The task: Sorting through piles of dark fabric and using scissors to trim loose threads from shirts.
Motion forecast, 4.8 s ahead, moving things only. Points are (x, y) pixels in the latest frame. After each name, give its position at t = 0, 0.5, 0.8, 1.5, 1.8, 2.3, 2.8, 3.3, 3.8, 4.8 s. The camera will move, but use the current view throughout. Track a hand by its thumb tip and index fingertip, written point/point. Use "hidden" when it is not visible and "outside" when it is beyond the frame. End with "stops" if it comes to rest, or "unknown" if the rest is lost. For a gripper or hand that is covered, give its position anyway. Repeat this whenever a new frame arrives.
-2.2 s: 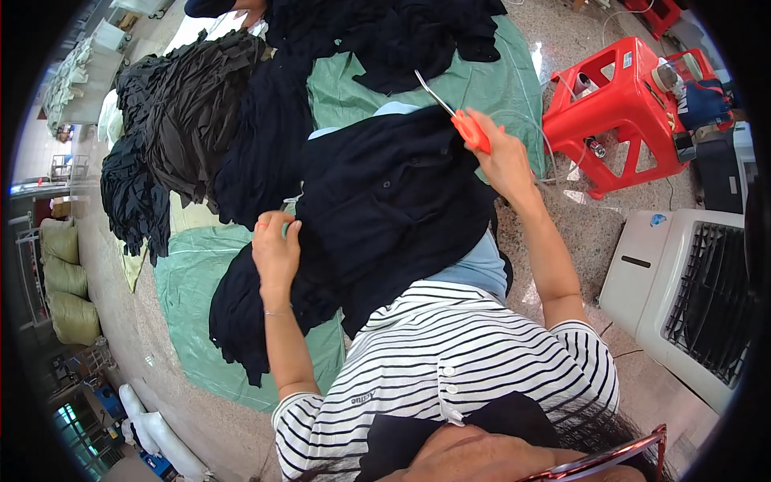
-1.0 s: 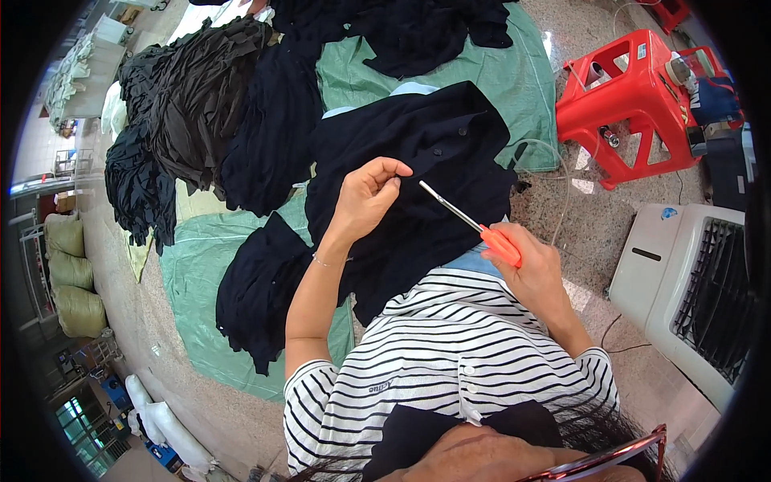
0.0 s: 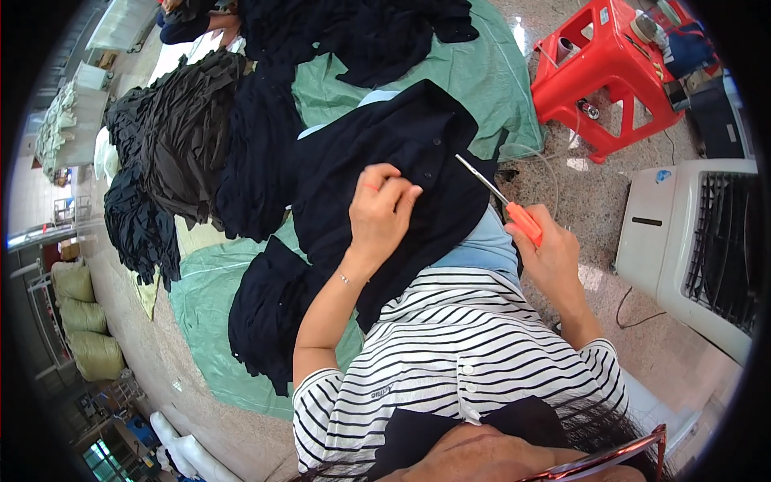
orange-handled thread trimmer: (511, 207) (497, 227) (485, 227) (490, 213) (528, 176) (478, 188) (399, 199) (429, 177) (433, 174) (511, 142)
dark navy shirt: (398, 187) (391, 191) (392, 191) (386, 192) (389, 185) (382, 200) (377, 193) (378, 194) (381, 188) (391, 196)
left hand: (417, 190)/(411, 188) (416, 183)/(419, 175) (413, 179)/(415, 173) (426, 202)/(403, 191) (329, 110)/(322, 106) (346, 148)/(342, 139) (338, 138)/(332, 141) (348, 137)/(346, 138) (355, 126)/(359, 130) (372, 102)/(347, 89)
right hand: (506, 228)/(525, 219) (499, 246)/(515, 236) (489, 248)/(513, 242) (494, 230)/(512, 221) (521, 196)/(535, 194) (475, 208)/(493, 198) (408, 216)/(437, 204) (434, 199)/(455, 187) (438, 194)/(468, 187) (506, 159)/(519, 156)

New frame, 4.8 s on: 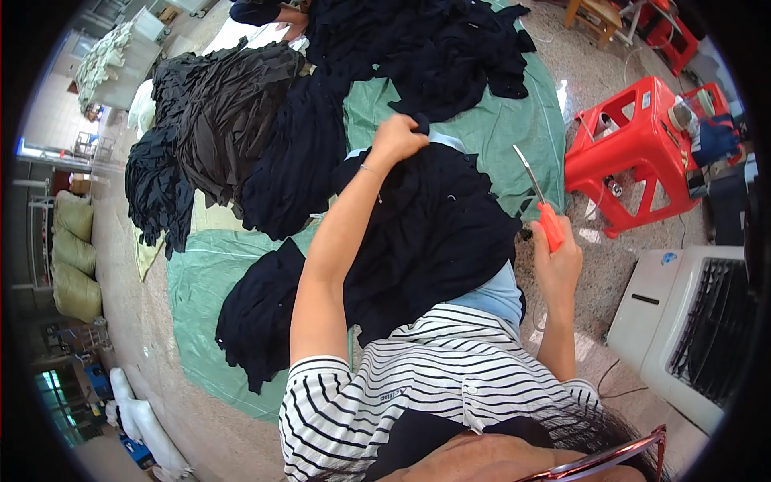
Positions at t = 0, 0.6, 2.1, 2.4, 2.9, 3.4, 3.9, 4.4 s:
orange-handled thread trimmer: (545, 207) (571, 173) (519, 259) (511, 264) (505, 261) (535, 252) (522, 247) (537, 264)
dark navy shirt: (422, 229) (209, 294) hidden hidden hidden hidden hidden hidden
left hand: (429, 139)/(408, 119) (93, 377)/(85, 370) (461, 224)/(466, 215) (459, 216)/(462, 209) (456, 214)/(462, 208) (477, 199)/(482, 196) (470, 202)/(473, 196) (480, 227)/(474, 211)
right hand: (537, 221)/(548, 221) (556, 187)/(565, 180) (515, 275)/(530, 266) (508, 281)/(524, 276) (502, 276)/(523, 280) (530, 264)/(546, 269) (518, 262)/(536, 268) (532, 278)/(548, 281)

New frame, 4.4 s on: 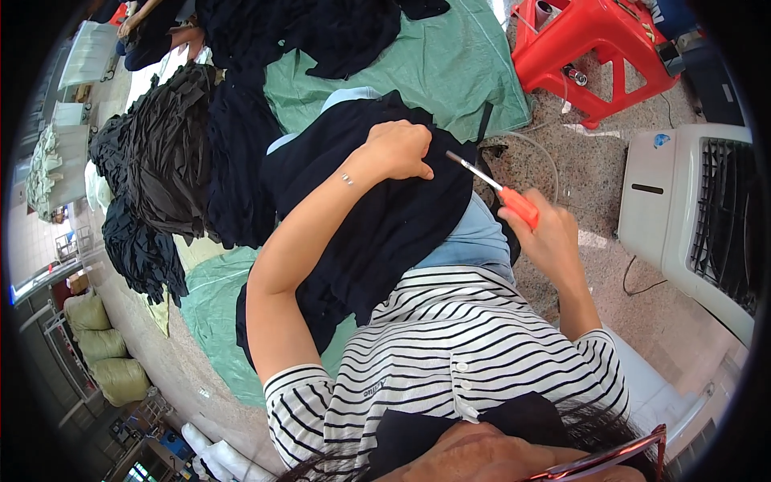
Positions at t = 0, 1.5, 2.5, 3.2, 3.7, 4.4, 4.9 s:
orange-handled thread trimmer: (505, 193) (546, 169) (520, 111) (494, 121) (501, 142) (459, 193) (447, 200)
dark navy shirt: (379, 199) (380, 195) (242, 342) hidden hidden hidden hidden
dark navy shirt: hidden hidden (372, 193) (372, 193) (393, 201) (396, 207) (404, 208)
left hand: (429, 171)/(416, 155) (432, 139)/(418, 129) (183, 449)/(168, 455) (282, 234)/(273, 222) (347, 242)/(330, 227) (366, 170)/(361, 160) (378, 176)/(377, 167)
right hand: (503, 212)/(524, 208) (537, 184)/(552, 189) (508, 127)/(516, 112) (487, 138)/(506, 137) (494, 155)/(513, 158) (455, 211)/(472, 200) (451, 217)/(477, 209)

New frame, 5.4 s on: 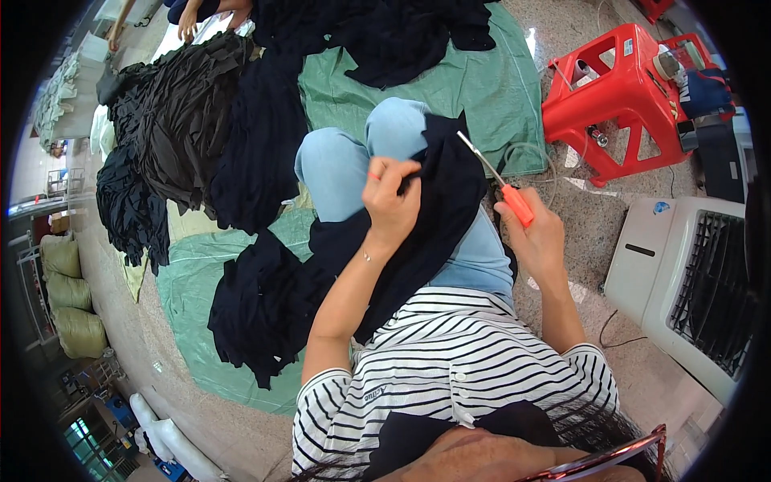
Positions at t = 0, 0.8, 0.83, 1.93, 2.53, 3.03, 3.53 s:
orange-handled thread trimmer: (506, 190) (500, 223) (499, 226) (513, 238) (508, 235) (521, 222) (490, 221)
dark navy shirt: (416, 223) (398, 235) (398, 235) (399, 227) (398, 228) (397, 200) (387, 212)
left hand: (412, 173)/(413, 166) (434, 192)/(429, 188) (436, 192)/(430, 188) (456, 203)/(458, 195) (452, 196)/(453, 177) (378, 106)/(379, 96) (404, 158)/(391, 160)
right hand: (497, 206)/(513, 203) (496, 238)/(510, 229) (497, 240)/(511, 232) (511, 254)/(528, 253) (504, 251)/(520, 251) (515, 235)/(530, 240) (486, 238)/(504, 236)

